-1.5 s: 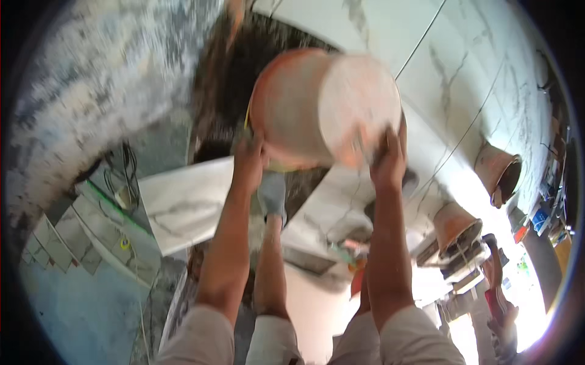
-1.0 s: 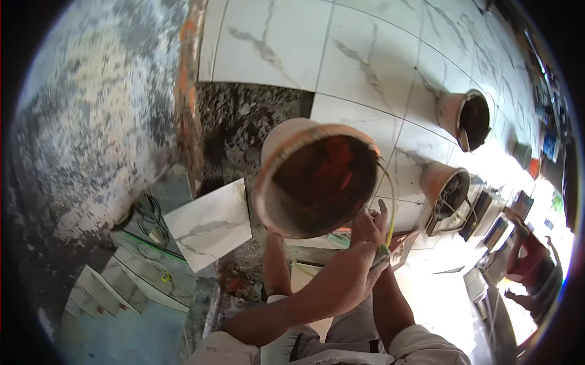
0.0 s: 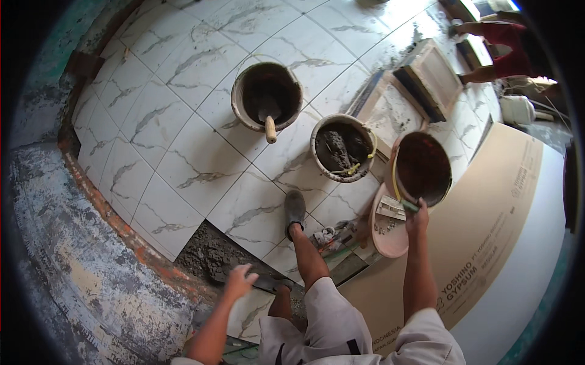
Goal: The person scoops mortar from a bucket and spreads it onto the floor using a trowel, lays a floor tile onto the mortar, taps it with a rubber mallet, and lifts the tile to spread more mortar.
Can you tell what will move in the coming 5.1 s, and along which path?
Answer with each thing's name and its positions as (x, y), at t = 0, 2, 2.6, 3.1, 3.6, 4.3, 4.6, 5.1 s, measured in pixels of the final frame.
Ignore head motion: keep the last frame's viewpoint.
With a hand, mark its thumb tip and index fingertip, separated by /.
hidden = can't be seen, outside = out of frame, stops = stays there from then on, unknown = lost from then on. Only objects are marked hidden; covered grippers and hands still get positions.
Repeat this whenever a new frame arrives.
empty orange bucket with yellow handle: (421, 170) (405, 130) stops
large trowel with wooden handle: (269, 117) (269, 117) (269, 117) (269, 117) (269, 117) (278, 132) (293, 174) (278, 119)
small metal scraper: (409, 204) (294, 163) (291, 153) stops
left hand: (257, 277)/(249, 265) (281, 335)/(280, 337) (268, 341)/(269, 341) (282, 355)/(287, 361) (269, 344)/(270, 346) (262, 331)/(263, 331) (253, 321)/(255, 320) (239, 175)/(240, 175)
right hand: (421, 199)/(416, 197) (301, 161)/(304, 160) (274, 243)/(279, 237) (358, 213)/(369, 207) (337, 140)/(360, 133) (293, 164)/(298, 142) (311, 206)/(315, 184) (289, 154)/(297, 144)

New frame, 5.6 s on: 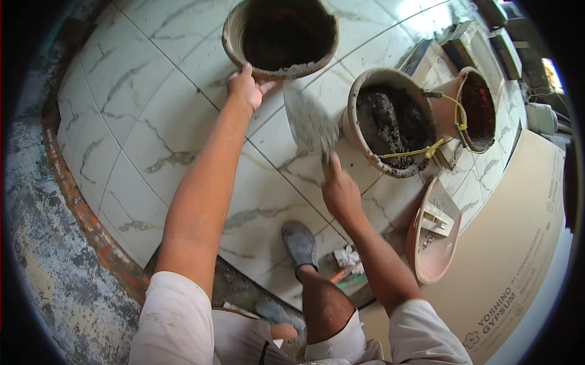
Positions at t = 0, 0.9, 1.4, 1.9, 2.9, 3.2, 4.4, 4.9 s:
mortar-filled bucket with yellow handle: (390, 122) (367, 151) (227, 305) (212, 306) (231, 269) (230, 272) (240, 253) (235, 264)
large trowel with wooden handle: (315, 130) (484, 172) (212, 323) (196, 318) (249, 286) (260, 279) (266, 263) (266, 263)
left hand: (244, 61)/(252, 64) (211, 264)/(210, 252) (206, 314)/(221, 277) (207, 303)/(228, 276) (215, 269)/(217, 259) (212, 275)/(213, 262) (215, 263)/(215, 253) (214, 268)/(214, 260)
right hand: (329, 183)/(335, 157) (423, 162)/(430, 156) (258, 345)/(244, 312) (221, 332)/(213, 316) (300, 299)/(306, 288) (310, 287)/(322, 274) (350, 288)/(358, 282) (382, 285)/(390, 276)

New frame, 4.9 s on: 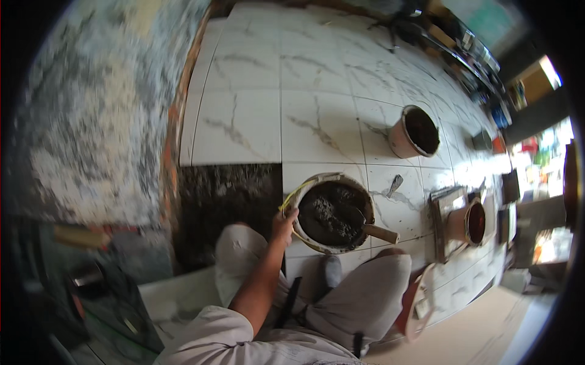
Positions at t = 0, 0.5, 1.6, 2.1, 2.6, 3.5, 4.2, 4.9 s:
mortar-filled bucket with yellow handle: (331, 214) (327, 215) (332, 220) (329, 223) (329, 223) (329, 223) (331, 221) (340, 223)
large trowel with wooden handle: (361, 224) (363, 225) (341, 232) (353, 237) (348, 235) (273, 200) (338, 216) (338, 235)
left hand: (297, 210)/(295, 207) (299, 211)/(298, 206) (310, 231)/(309, 223) (295, 228)/(279, 224) (295, 305)/(286, 286) (226, 266)/(227, 249) (298, 207)/(300, 206) (309, 214)/(309, 208)
right hand: (375, 323)/(381, 320) (382, 228)/(385, 225) (342, 251)/(345, 249) (358, 262)/(357, 255) (371, 261)/(373, 254) (318, 239)/(312, 227) (361, 232)/(364, 226) (355, 264)/(352, 260)

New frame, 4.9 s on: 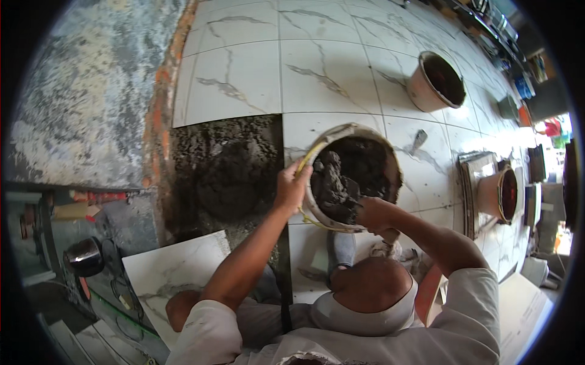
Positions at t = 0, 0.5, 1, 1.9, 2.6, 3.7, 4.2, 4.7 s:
mortar-filled bucket with yellow handle: (349, 178) (354, 177) (365, 181) (355, 180) (324, 185) stops
large trowel with wooden handle: (350, 196) (399, 155) (376, 195) (364, 205) (315, 188) (218, 182) (206, 142) (214, 135)
left hand: (310, 166)/(311, 160) (316, 168)/(316, 162) (341, 172)/(335, 164) (334, 167)/(329, 160) (210, 193)/(208, 179) (150, 215)/(140, 213) (145, 195)/(134, 200) (147, 195)/(134, 201)
right hand: (371, 233)/(368, 228) (423, 182)/(421, 177) (385, 225)/(388, 220) (360, 224)/(364, 224) (342, 241)/(339, 225) (233, 181)/(239, 171) (220, 143)/(226, 137) (224, 136)/(240, 136)

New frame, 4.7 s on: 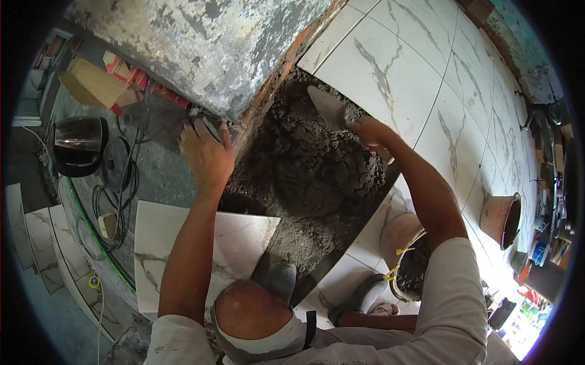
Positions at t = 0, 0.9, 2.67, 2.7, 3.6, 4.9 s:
large trowel with wooden handle: (336, 112) (304, 200) (291, 166) (300, 169) (384, 174) (329, 181)
left hand: (223, 126)/(198, 120) (149, 216)/(127, 214) (234, 147)/(207, 128) (235, 142)/(206, 121) stops
right hand: (350, 124)/(361, 136) (302, 224)/(307, 234) (292, 192)/(299, 196) (301, 194)/(309, 196) (375, 185)/(370, 198) (331, 201)/(332, 210)

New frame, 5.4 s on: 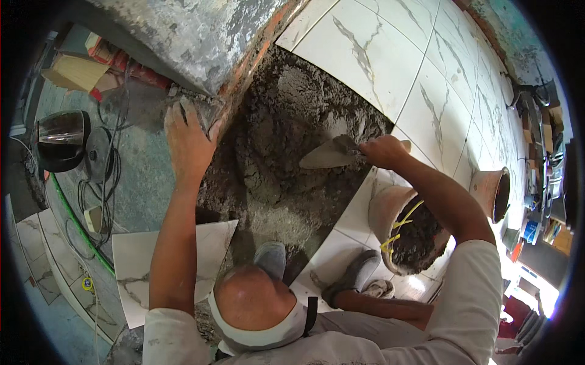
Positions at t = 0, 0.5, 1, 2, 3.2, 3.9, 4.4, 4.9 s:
mortar-filled bucket with yellow handle: (409, 229) (409, 229) (409, 229) (409, 229) (409, 229) (409, 229) (413, 226) (429, 241)
large trowel with wooden handle: (335, 153) (326, 85) (388, 125) (322, 77) (328, 201) (457, 240) (432, 235) (413, 252)
left hand: (215, 121)/(186, 100) (215, 123)/(186, 102) (213, 123)/(184, 103) (217, 123)/(187, 99) (218, 119)/(190, 101) (358, 235)/(355, 199) (392, 223)/(392, 211) (418, 247)/(421, 230)
right hand: (363, 153)/(368, 148) (346, 97)/(350, 103) (407, 150)/(409, 143) (337, 93)/(345, 98) (338, 225)/(345, 228) (467, 280)/(472, 272) (436, 266)/(439, 260) (400, 277)/(401, 273)

